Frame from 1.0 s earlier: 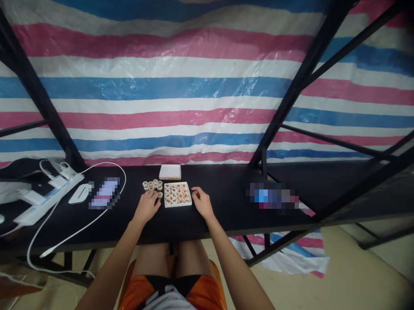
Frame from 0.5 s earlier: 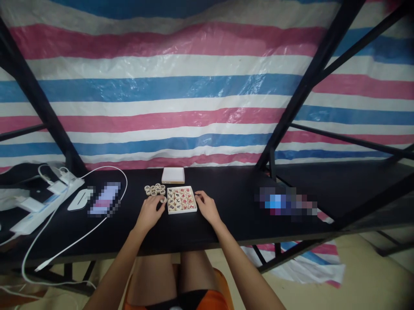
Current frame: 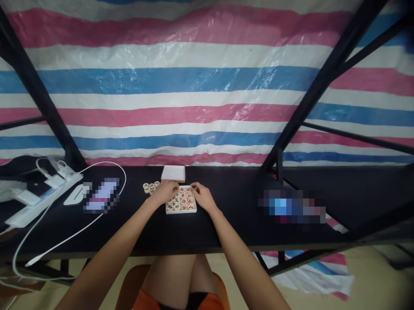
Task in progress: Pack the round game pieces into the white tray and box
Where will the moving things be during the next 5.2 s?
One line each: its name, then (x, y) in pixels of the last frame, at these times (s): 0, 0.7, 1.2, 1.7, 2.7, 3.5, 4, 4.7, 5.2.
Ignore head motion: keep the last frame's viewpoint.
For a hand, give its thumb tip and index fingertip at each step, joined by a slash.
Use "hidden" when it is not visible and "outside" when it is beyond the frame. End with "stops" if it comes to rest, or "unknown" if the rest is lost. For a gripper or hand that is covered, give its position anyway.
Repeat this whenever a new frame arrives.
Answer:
round cream game piece: (146, 186) (146, 186) (145, 186) (169, 192) (173, 194) hidden hidden hidden hidden
left hand: (178, 189)/(180, 191) (153, 185)/(155, 183) (146, 187)/(150, 183) (177, 193)/(177, 191) (179, 194)/(182, 189) (168, 191)/(169, 193) (169, 191)/(171, 192) (160, 190)/(162, 191) (156, 189)/(157, 188)

